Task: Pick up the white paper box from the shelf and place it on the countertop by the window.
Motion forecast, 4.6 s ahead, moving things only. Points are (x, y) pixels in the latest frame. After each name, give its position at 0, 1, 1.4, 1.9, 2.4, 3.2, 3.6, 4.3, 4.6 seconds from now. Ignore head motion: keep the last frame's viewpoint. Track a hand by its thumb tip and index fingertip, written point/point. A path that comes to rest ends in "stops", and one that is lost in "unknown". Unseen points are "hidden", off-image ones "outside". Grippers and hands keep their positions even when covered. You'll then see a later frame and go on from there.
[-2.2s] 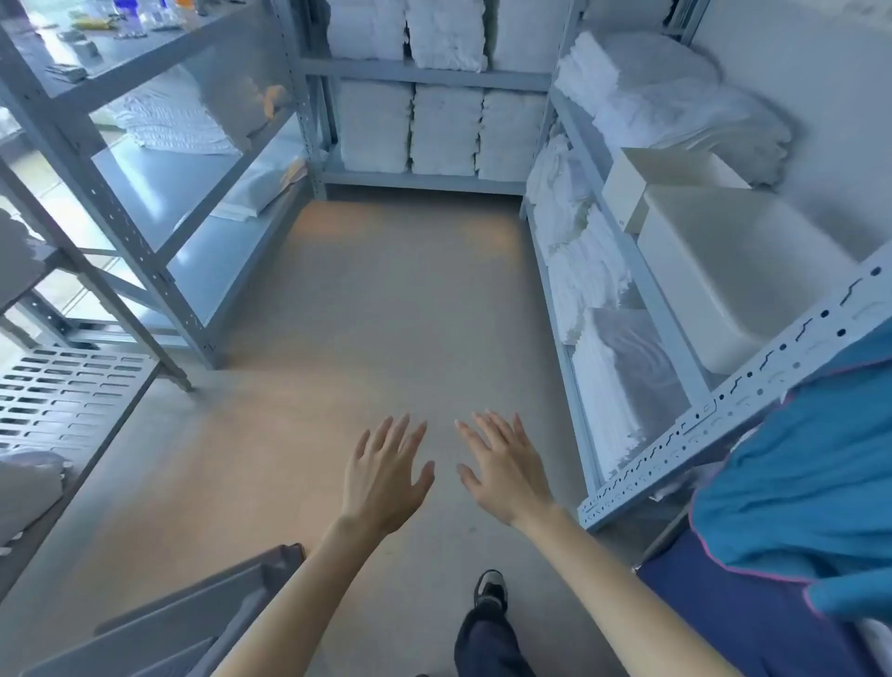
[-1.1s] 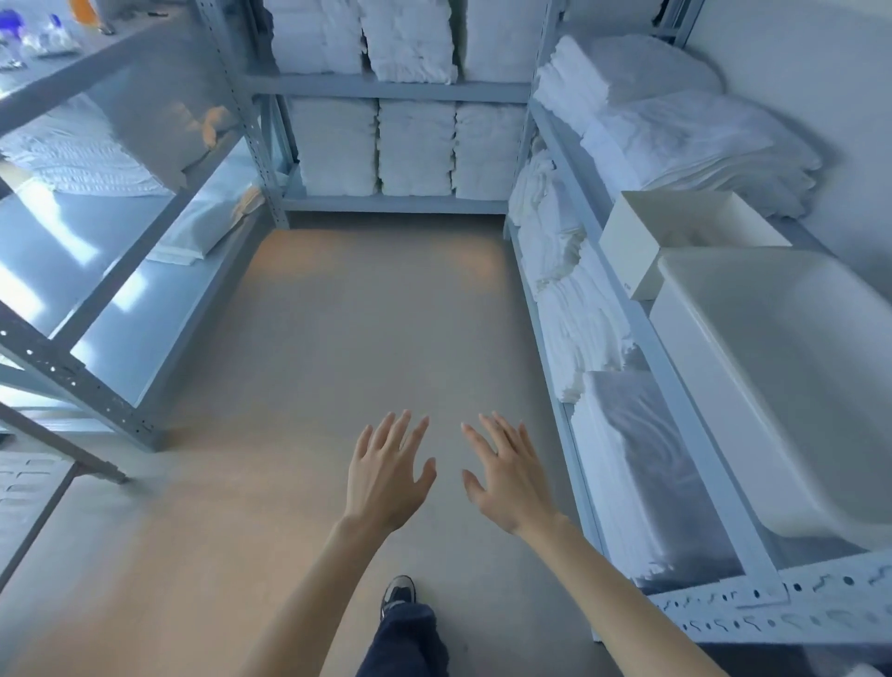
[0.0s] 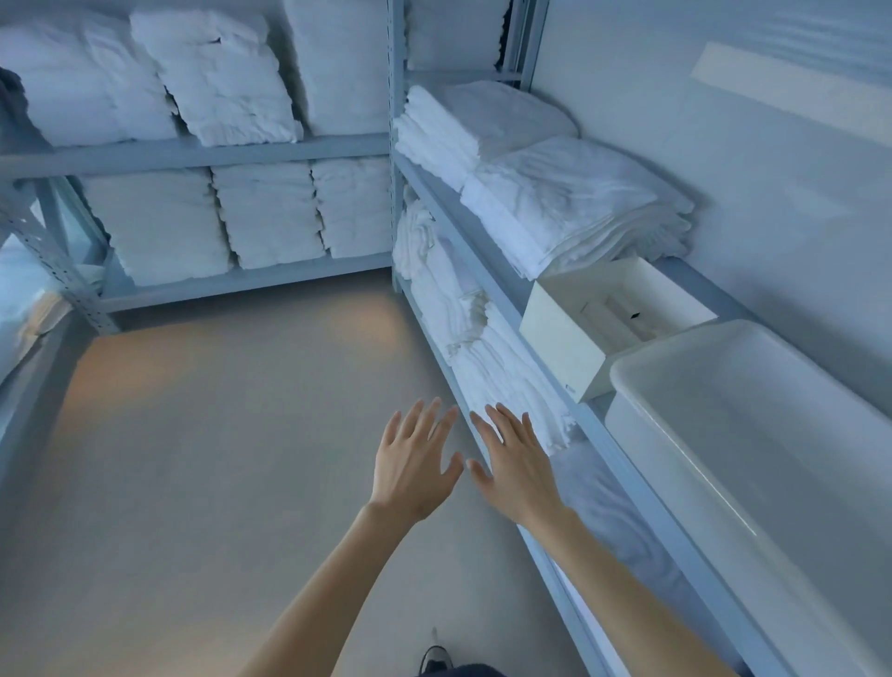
white paper box: (610, 321) (610, 321) (610, 321) (610, 321) (611, 317) (595, 314) (546, 287) (380, 284) (257, 297)
left hand: (460, 447)/(451, 402) (475, 347)/(494, 317) (513, 341)/(533, 314) (546, 331)/(566, 300) (539, 340)/(563, 322) (536, 331)/(543, 323) (500, 312)/(512, 303) (373, 305)/(371, 285) (268, 331)/(260, 308)
right hand: (469, 452)/(474, 407) (490, 372)/(512, 342) (533, 353)/(557, 328) (567, 333)/(590, 308) (564, 342)/(583, 331) (557, 357)/(565, 339) (534, 333)/(540, 313) (405, 298)/(399, 279) (300, 312)/(286, 295)

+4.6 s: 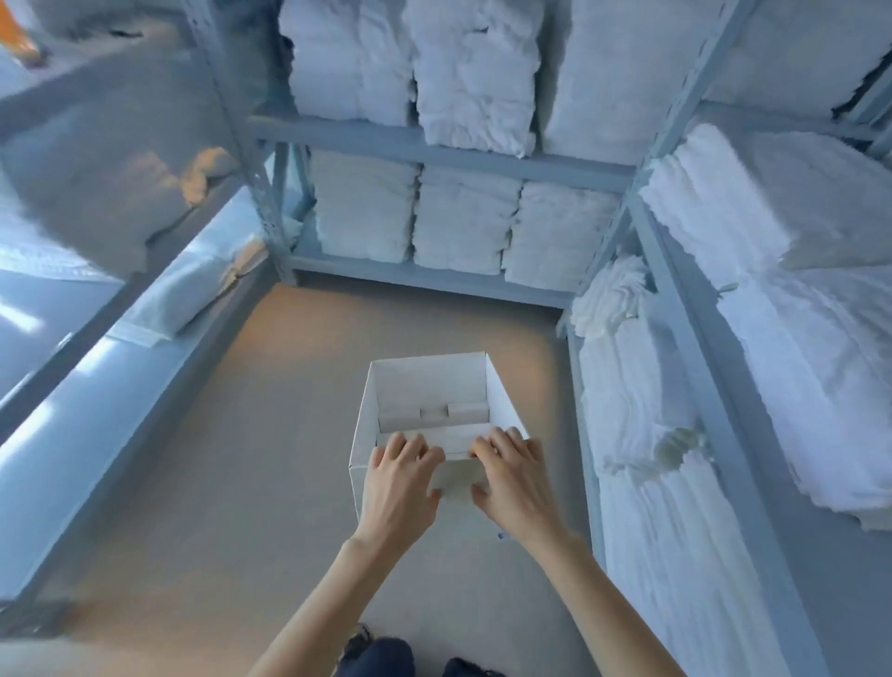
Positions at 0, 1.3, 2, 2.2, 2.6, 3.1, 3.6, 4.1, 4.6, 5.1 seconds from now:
white paper box: (436, 426) outside outside outside outside outside outside outside outside outside
left hand: (437, 508)/(438, 473) outside outside outside outside outside outside outside outside outside
right hand: (486, 497)/(477, 467) outside outside outside outside outside outside outside outside outside

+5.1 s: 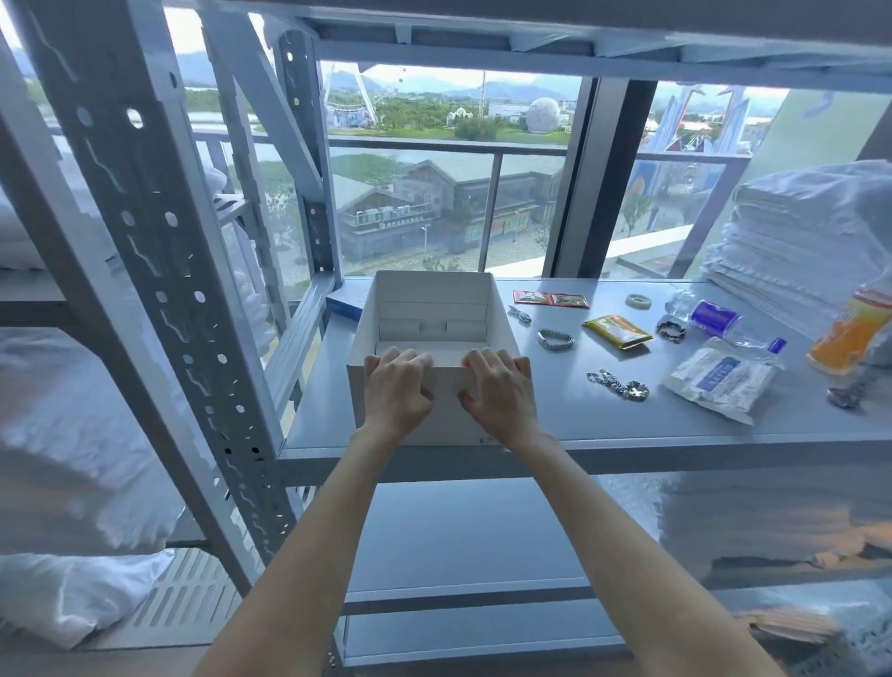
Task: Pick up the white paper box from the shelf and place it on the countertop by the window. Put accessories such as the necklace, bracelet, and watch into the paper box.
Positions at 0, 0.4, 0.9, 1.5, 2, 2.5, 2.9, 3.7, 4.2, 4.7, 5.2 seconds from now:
silver chain necklace: (617, 385) (617, 385) (617, 385) (617, 385) (617, 385) (617, 385) (612, 392) (613, 404) (603, 403) (596, 392) (577, 344)
left hand: (422, 387)/(426, 375) (428, 385)/(431, 365) (526, 423)/(544, 403) (592, 440)/(583, 422) (594, 427)/(585, 412) (583, 398)/(583, 391) (580, 401)/(582, 389) (599, 407)/(601, 394) (579, 400)/(583, 386) (576, 371)/(581, 364) (538, 316)/(540, 313)
right hand: (463, 390)/(467, 369) (477, 396)/(475, 364) (603, 457)/(597, 421) (678, 457)/(669, 433) (671, 433)/(656, 415) (642, 398)/(632, 381) (633, 404)/(629, 405) (638, 403)/(635, 398) (615, 400)/(608, 396) (609, 375)/(602, 374) (590, 316)/(583, 310)

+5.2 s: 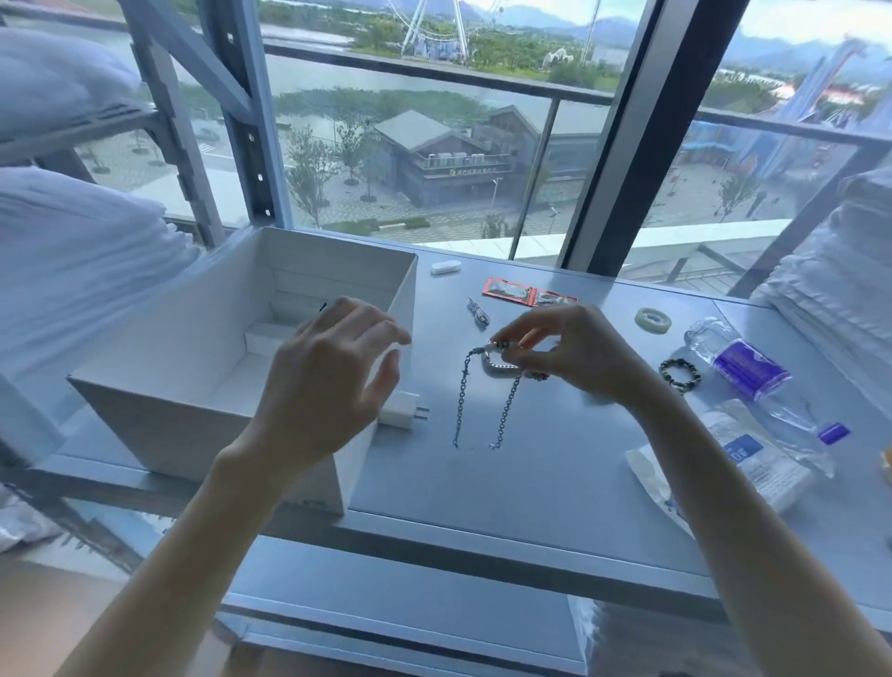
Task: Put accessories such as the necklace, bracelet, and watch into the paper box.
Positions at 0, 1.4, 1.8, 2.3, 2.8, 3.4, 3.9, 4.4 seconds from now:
white paper box: (251, 356) (290, 364) (288, 370) (277, 370) (284, 369) (282, 363) (324, 369) (302, 364)
silver chain necklace: (484, 391) (376, 307) (373, 326) (377, 346) (377, 346) (377, 346) hidden hidden
left hand: (391, 349)/(401, 343) (246, 436)/(265, 428) (245, 434)/(261, 426) (219, 433)/(240, 429) (183, 429)/(208, 427) (332, 437)/(309, 412) (253, 447)/(272, 432) (284, 406)/(279, 396)
right hand: (503, 356)/(496, 344) (364, 273)/(359, 270) (387, 280)/(366, 295) (346, 296)/(358, 313) (352, 292)/(371, 335) (359, 350)/(381, 344) (385, 381)/(387, 366) (441, 416)/(463, 387)

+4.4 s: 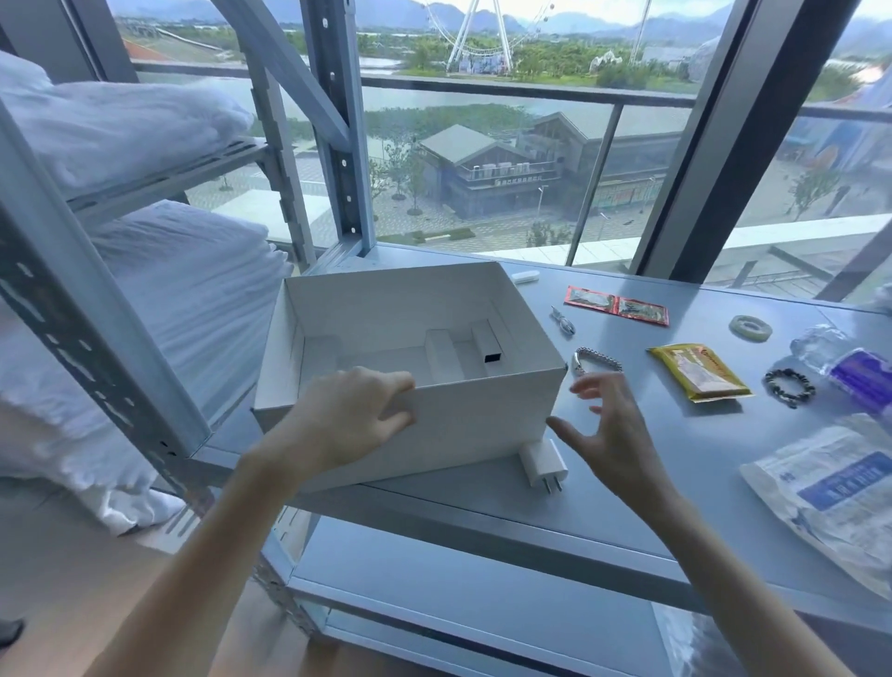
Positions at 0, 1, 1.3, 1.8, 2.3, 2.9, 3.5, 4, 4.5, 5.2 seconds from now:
white paper box: (407, 370) (390, 371) (394, 373) (397, 374) (386, 379) (354, 381) (359, 381) (362, 380) (375, 370) (375, 370)
silver metal-band watch: (595, 362) (595, 362) (595, 362) (579, 368) (546, 329) (426, 325) (435, 391) (435, 396) stops
white charger plug: (544, 462) (582, 432) (587, 438) stops
left hand: (414, 408)/(407, 399) (458, 401)/(452, 391) (460, 398)/(450, 393) (464, 392)/(446, 390) (444, 401)/(420, 403) (392, 400)/(356, 409) (344, 363)/(325, 395) (343, 362)/(319, 401) (391, 375)/(379, 381) (604, 446)/(610, 398)
right hand: (550, 422)/(572, 394) (572, 428)/(569, 416) (569, 394)/(561, 384) (588, 380)/(576, 370) (557, 324)/(550, 309) (435, 306)/(411, 299) (435, 373)/(421, 390) (439, 386)/(420, 400) (443, 348)/(421, 355) (660, 469)/(671, 414)

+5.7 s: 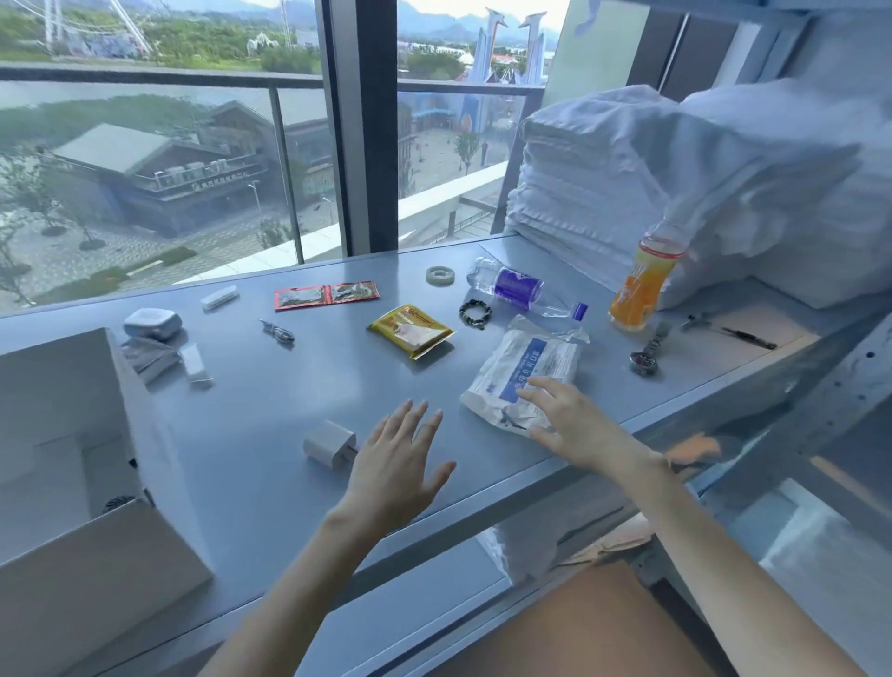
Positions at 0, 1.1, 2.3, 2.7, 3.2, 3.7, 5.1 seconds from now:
dark beaded bracelet: (475, 313) (466, 322) (146, 376) outside (77, 520) (21, 529) hidden
left hand: (453, 454)/(439, 399) (449, 425)/(435, 390) outside outside outside (2, 573)/(17, 527) (590, 418)/(589, 397)
right hand: (526, 422)/(516, 384) (472, 338)/(466, 338) (167, 346)/(144, 333) (30, 445)/(7, 442) (107, 480)/(103, 499) (71, 473)/(52, 490) (651, 382)/(642, 357)

